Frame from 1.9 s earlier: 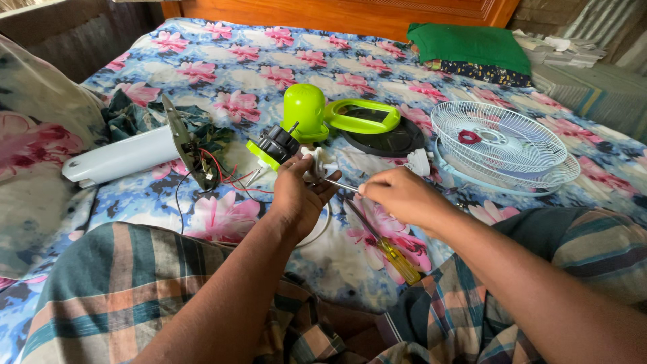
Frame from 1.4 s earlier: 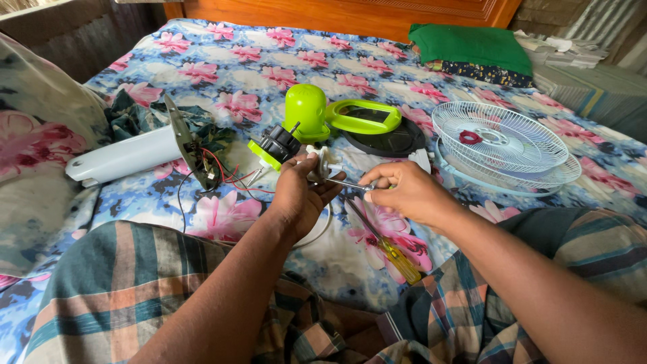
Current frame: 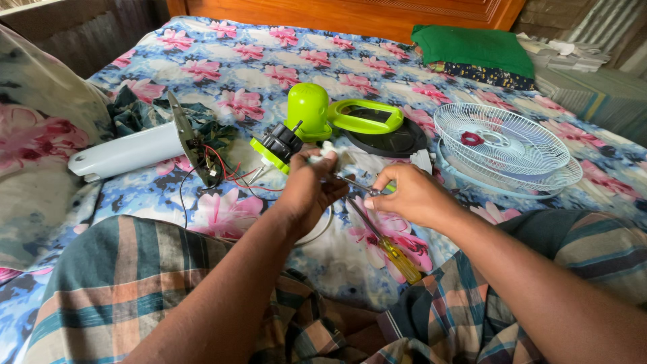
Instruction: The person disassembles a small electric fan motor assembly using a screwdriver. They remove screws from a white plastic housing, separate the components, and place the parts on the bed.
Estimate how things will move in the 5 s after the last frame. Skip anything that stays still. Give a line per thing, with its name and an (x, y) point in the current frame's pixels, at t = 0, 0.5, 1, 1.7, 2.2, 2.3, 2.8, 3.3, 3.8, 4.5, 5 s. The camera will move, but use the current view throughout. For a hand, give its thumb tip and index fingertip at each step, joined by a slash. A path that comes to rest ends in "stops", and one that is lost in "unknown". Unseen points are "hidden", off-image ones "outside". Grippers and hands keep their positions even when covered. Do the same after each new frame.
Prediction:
white plastic gearbox housing: (325, 159) (324, 163) (326, 163) (329, 162) (321, 161) (321, 160) (319, 157) (369, 168) (412, 110) (409, 108) (383, 136)
slim screwdriver with clear handle: (370, 190) (362, 185) (363, 185) (369, 189) (361, 188) (360, 188) (361, 171) (388, 150) (441, 137) (434, 139) (413, 159)
left hand: (332, 156)/(324, 154) (312, 156)/(328, 156) (315, 154)/(329, 154) (327, 155)/(319, 156) (317, 151)/(317, 152) (315, 150)/(318, 153) (304, 142)/(328, 159) (355, 146)/(363, 168) (94, 223)/(61, 216) unknown
right hand: (366, 203)/(376, 194) (368, 190)/(375, 205) (368, 187)/(369, 202) (376, 193)/(386, 200) (366, 194)/(365, 193) (365, 194)/(364, 193) (366, 179)/(368, 181) (372, 165)/(382, 171) (441, 98)/(432, 122) (441, 95)/(419, 118) (409, 126)/(405, 141)

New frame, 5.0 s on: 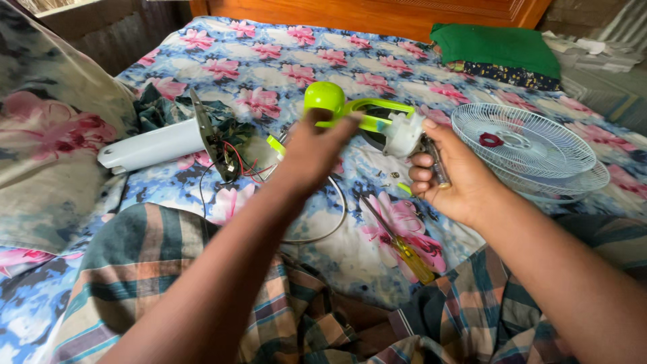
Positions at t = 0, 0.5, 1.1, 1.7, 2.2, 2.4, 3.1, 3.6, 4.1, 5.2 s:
white plastic gearbox housing: (403, 134) (341, 160) (335, 150) (345, 152) (345, 152) (343, 148) (347, 156) (351, 160) (354, 167) (324, 174)
slim screwdriver with clear handle: (434, 159) (389, 164) (382, 174) (390, 167) (395, 165) (393, 165) (396, 173) (394, 174) (400, 175) (413, 196)
left hand: (352, 121)/(327, 120) (323, 147)/(345, 159) (317, 135)/(339, 148) (333, 133)/(342, 147) (344, 135)/(339, 142) (343, 134)/(338, 141) (348, 140)/(342, 148) (354, 145)/(345, 150) (356, 148)/(348, 158) (309, 158)/(326, 170)
right hand: (430, 124)/(426, 140) (392, 168)/(384, 167) (393, 176)/(383, 176) (399, 165)/(384, 170) (402, 174)/(395, 165) (399, 171)/(402, 179) (398, 183)/(402, 186) (400, 187)/(401, 184) (392, 190)/(406, 183) (397, 190)/(392, 186)

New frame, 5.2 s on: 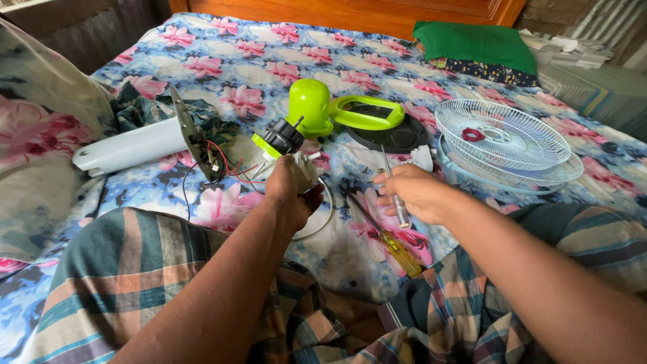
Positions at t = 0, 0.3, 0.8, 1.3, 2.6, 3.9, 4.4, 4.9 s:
white plastic gearbox housing: (305, 171) (312, 164) (314, 164) (315, 164) (324, 149) (318, 154) (312, 148) (314, 148)
slim screwdriver with clear handle: (394, 190) (358, 183) (363, 184) (361, 185) (367, 192) (362, 181) stops
left hand: (289, 156)/(307, 167) (294, 153)/(318, 162) (297, 150)/(320, 161) (296, 148)/(315, 165) (309, 128)/(322, 142) (307, 134)/(310, 145) (289, 130)/(315, 138) (290, 130)/(315, 137)
right hand: (378, 185)/(373, 181) (369, 183)/(360, 183) (371, 178)/(363, 184) (369, 178)/(364, 188) (366, 184)/(347, 195) (362, 189)/(365, 197) (365, 184)/(359, 194) (365, 175)/(356, 195)

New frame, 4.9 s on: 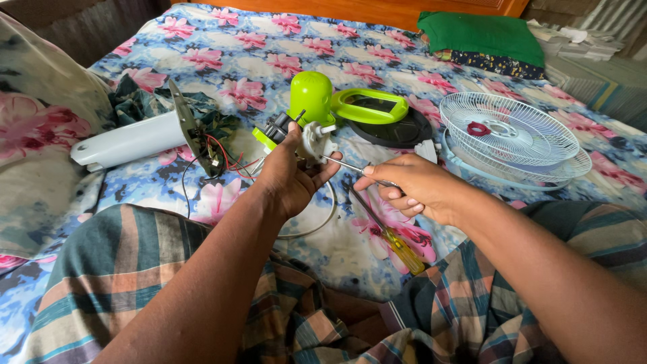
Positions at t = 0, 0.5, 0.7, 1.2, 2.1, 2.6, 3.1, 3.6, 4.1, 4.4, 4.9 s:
white plastic gearbox housing: (316, 143) (324, 149) (320, 147) (321, 151) (326, 160) (332, 169) (328, 174) (329, 176) (324, 176) (320, 168) (324, 169)
slim screwdriver with clear handle: (364, 172) (371, 174) (363, 178) (367, 180) (368, 187) (372, 161) (369, 165) (374, 176) (381, 170) (375, 191) (363, 161)
left hand: (292, 124)/(317, 131) (310, 126)/(317, 138) (307, 125)/(310, 134) (310, 129)/(308, 139) (316, 134)/(316, 147) (312, 148)/(334, 160) (310, 149)/(330, 162) (306, 157)/(329, 167) (302, 159)/(330, 163) (298, 158)/(327, 156) (307, 157)/(333, 155)
right hand: (368, 170)/(359, 190) (367, 187)/(364, 178) (370, 184)/(372, 188) (372, 185)/(377, 186) (372, 199)/(380, 186) (358, 182)/(358, 172) (355, 183)/(357, 183) (351, 176)/(351, 180) (360, 181)/(360, 180) (361, 201)/(360, 199) (344, 174)/(344, 159)

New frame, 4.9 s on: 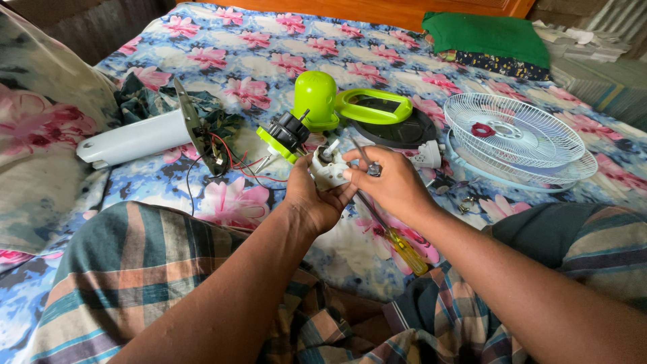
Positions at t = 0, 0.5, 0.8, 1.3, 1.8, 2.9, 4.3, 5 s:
white plastic gearbox housing: (329, 169) (322, 162) (317, 159) (293, 153) (299, 156) (301, 158) (305, 152) (309, 156)
slim screwdriver with clear handle: (368, 162) (360, 165) (378, 147) (384, 166) (371, 187) (384, 197) (386, 206) (389, 210)
small white plastic gearbox cover: (335, 176) (335, 169) (350, 147) (362, 176) (357, 195) (361, 199) stops
left hand: (311, 157)/(337, 156) (303, 153)/(332, 154) (298, 153)/(329, 154) (275, 150)/(309, 147) (282, 152)/(315, 147) (283, 154)/(316, 150) (290, 148)/(323, 152) (295, 153)/(327, 154)
right hand: (349, 174)/(349, 159) (347, 175)/(350, 165) (364, 157)/(367, 149) (374, 177)/(377, 173) (369, 201)/(370, 193) (387, 207)/(385, 189) (376, 194)/(380, 186) (375, 199)/(380, 189)

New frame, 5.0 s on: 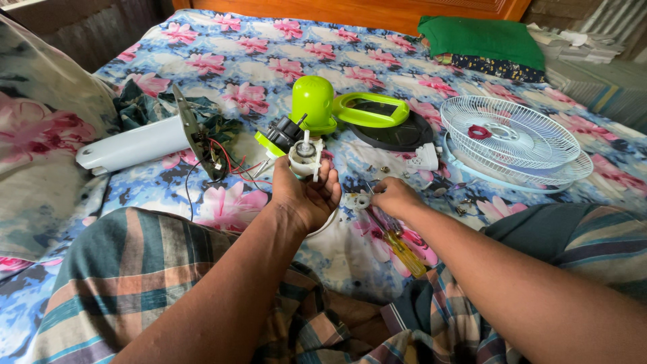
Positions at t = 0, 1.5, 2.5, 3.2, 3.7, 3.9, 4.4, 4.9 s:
white plastic gearbox housing: (305, 159) (312, 158) (315, 158) (330, 174) (334, 178) (334, 179) (342, 183) (341, 182)
left hand: (291, 156)/(323, 157) (295, 153)/(329, 155) (296, 153)/(332, 158) (312, 159)/(337, 176) (317, 164)/(342, 182) (317, 167)/(340, 183) (323, 170)/(340, 181) (328, 166)/(337, 174)
right hand: (373, 201)/(378, 191) (361, 211)/(365, 192) (362, 212)/(363, 194) (363, 184)/(365, 177) (348, 161)/(349, 161) stops

